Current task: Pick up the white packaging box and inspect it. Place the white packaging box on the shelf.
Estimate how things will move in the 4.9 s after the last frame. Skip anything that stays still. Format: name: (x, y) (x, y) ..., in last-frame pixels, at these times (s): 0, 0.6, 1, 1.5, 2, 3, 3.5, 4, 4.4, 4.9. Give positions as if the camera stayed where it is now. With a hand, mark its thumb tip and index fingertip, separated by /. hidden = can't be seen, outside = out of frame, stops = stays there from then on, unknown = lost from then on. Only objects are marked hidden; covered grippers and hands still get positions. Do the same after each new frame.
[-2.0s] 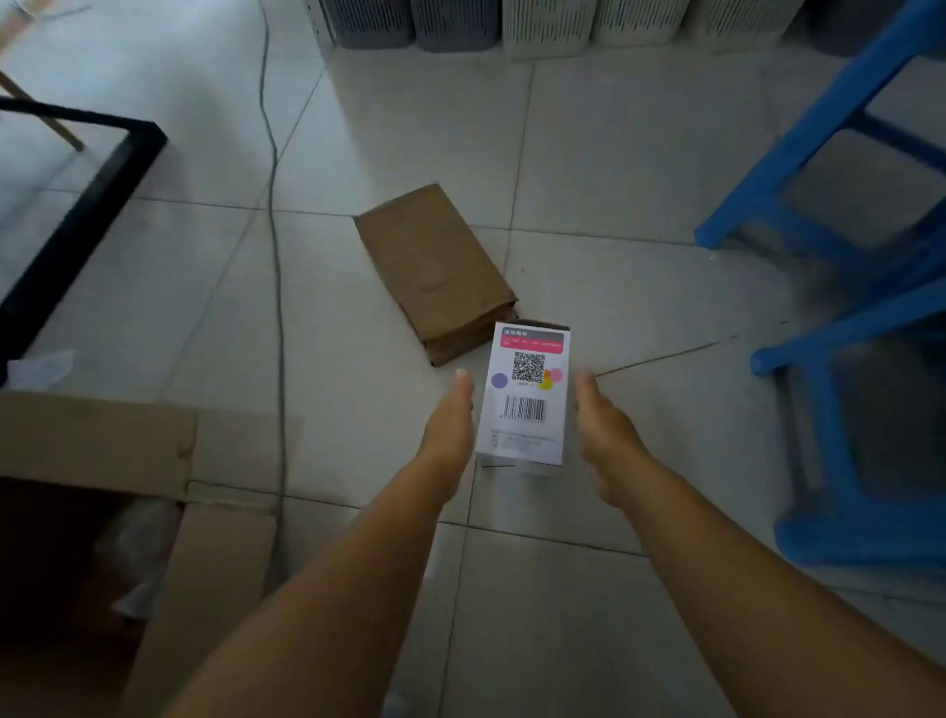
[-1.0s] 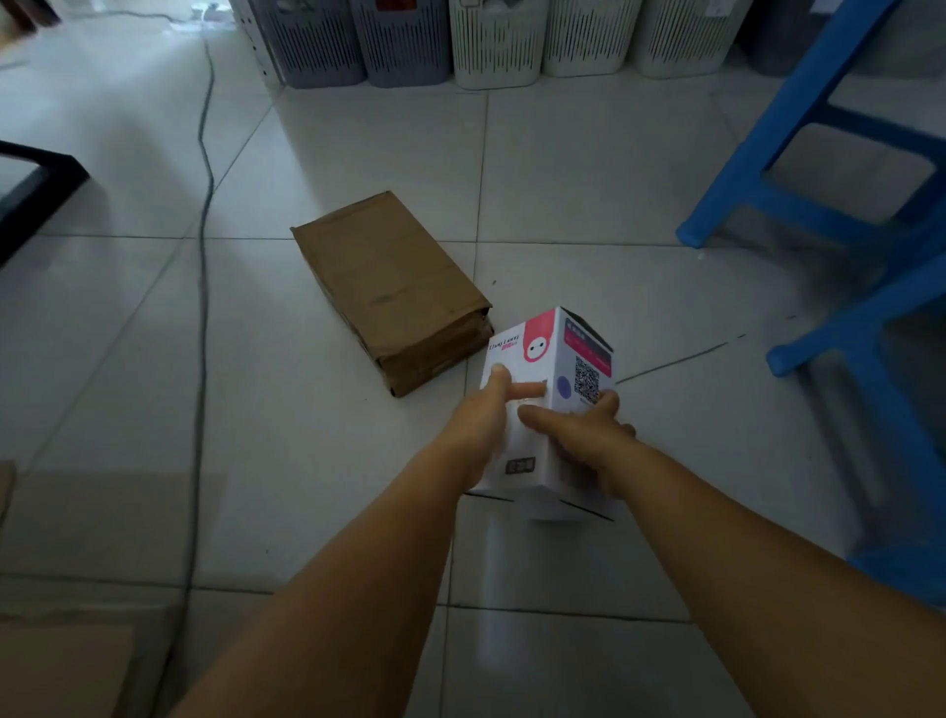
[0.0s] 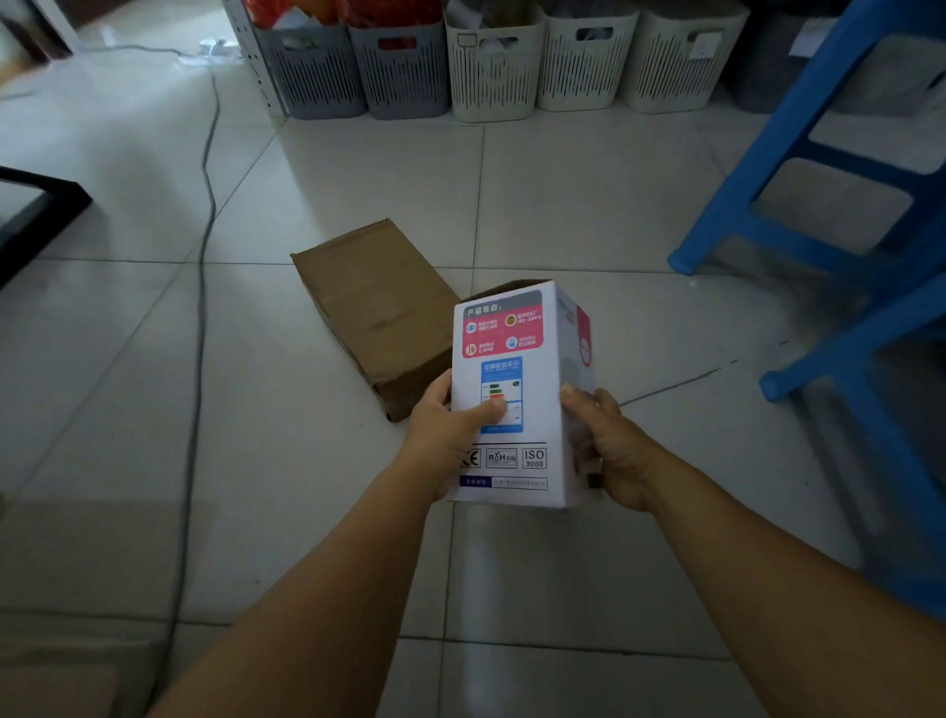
white light bulb packaging box: (520, 395) (553, 394) (522, 406) (528, 404) (534, 403) (548, 372) (560, 307) (563, 302) (763, 31) hidden
left hand: (504, 402)/(482, 377) (488, 364)/(495, 381) (496, 406)/(482, 366) (498, 398)/(490, 360) (502, 385)/(506, 382) (527, 393)/(499, 339) (529, 321)/(485, 287) (490, 264)/(526, 285) outside/(573, 77) unknown
right hand: (553, 388)/(562, 393) (598, 388)/(554, 398) (569, 368)/(557, 385) (559, 388)/(579, 380) (585, 377)/(562, 396) (601, 347)/(564, 340) (624, 291)/(564, 287) (628, 274)/(569, 294) outside/(740, 84) unknown

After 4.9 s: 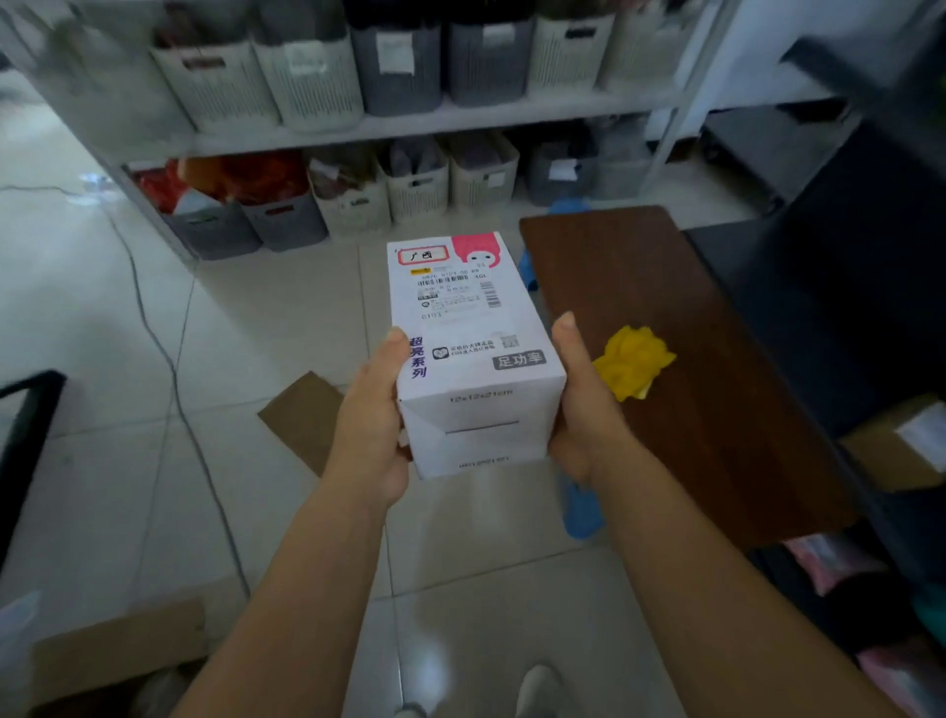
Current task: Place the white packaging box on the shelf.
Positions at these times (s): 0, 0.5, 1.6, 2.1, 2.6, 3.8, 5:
white light bulb packaging box: (471, 355) (790, 262) hidden hidden hidden hidden hidden
left hand: (414, 334)/(441, 331) (735, 83)/(757, 156) unknown
right hand: (549, 314)/(491, 340) outside/(801, 230) unknown

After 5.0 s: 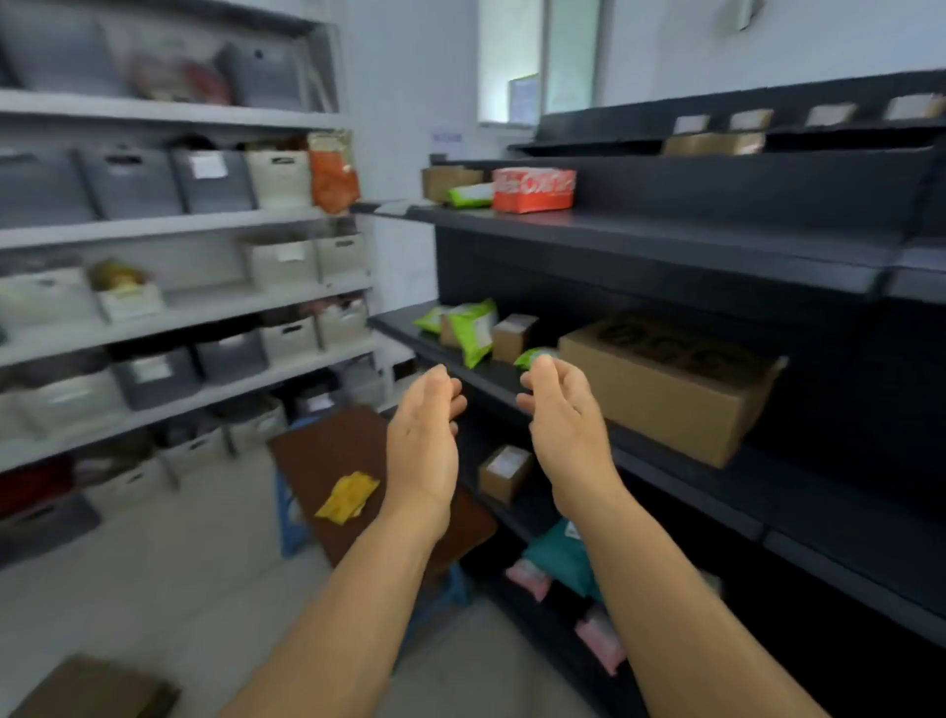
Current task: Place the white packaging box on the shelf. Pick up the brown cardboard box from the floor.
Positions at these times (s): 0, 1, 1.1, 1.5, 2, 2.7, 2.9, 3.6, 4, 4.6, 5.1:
brown cardboard box: (92, 693) (92, 693) (92, 693) (92, 693) (92, 693) (92, 693) outside outside outside outside outside
left hand: (436, 372)/(451, 365) (60, 660)/(86, 645) (8, 699)/(35, 685) outside outside outside outside outside outside outside outside
right hand: (540, 355)/(530, 356) (177, 558)/(174, 576) (141, 575)/(141, 593) outside/(12, 655) (50, 690)/(78, 686) outside/(132, 687) outside/(133, 694) outside outside outside/(129, 689) outside/(134, 685)

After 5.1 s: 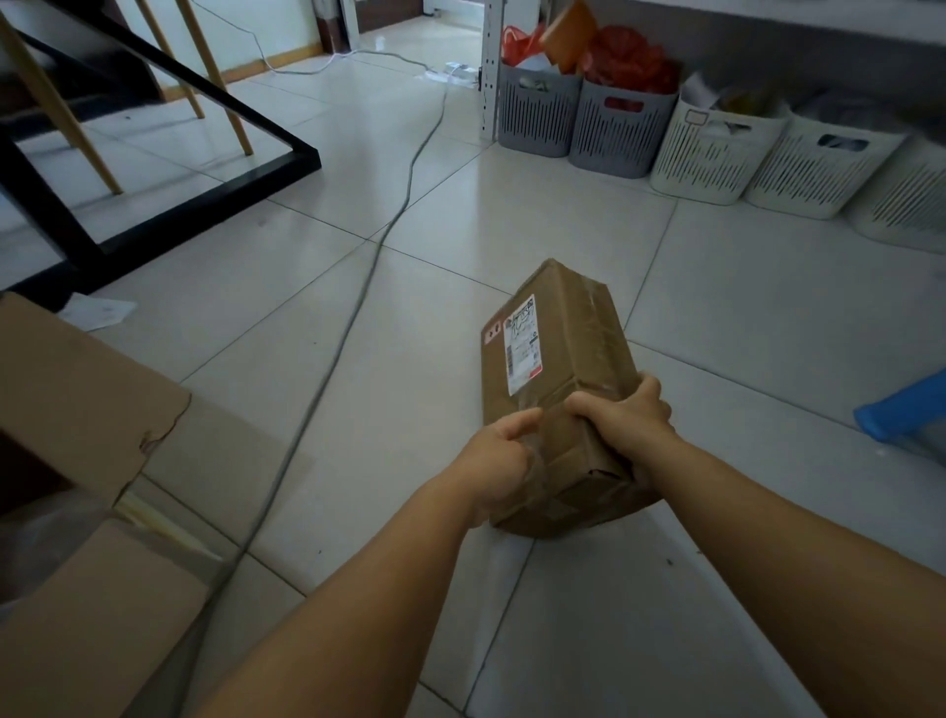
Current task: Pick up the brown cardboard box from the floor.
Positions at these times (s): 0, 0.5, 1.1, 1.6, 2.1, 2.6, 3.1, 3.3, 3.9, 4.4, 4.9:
brown cardboard box: (562, 397) (509, 377) (504, 362) (478, 368) (457, 339) (478, 323) (478, 283) (477, 263) (487, 321) (493, 343) hidden
left hand: (519, 464)/(544, 417) (473, 412)/(427, 384) (486, 392)/(445, 299) (458, 418)/(466, 296) (424, 340)/(375, 327) (416, 334)/(404, 322) (405, 309)/(401, 288) (401, 296)/(401, 277) (411, 302)/(430, 313) (382, 234)/(372, 312) unknown
right hand: (564, 400)/(636, 372) (562, 406)/(585, 378) (549, 413)/(561, 317) (544, 417)/(485, 315) (496, 373)/(530, 273) (549, 307)/(573, 280) (567, 278)/(552, 264) (572, 264)/(557, 251) (562, 287)/(539, 305) (606, 264)/(583, 316) unknown

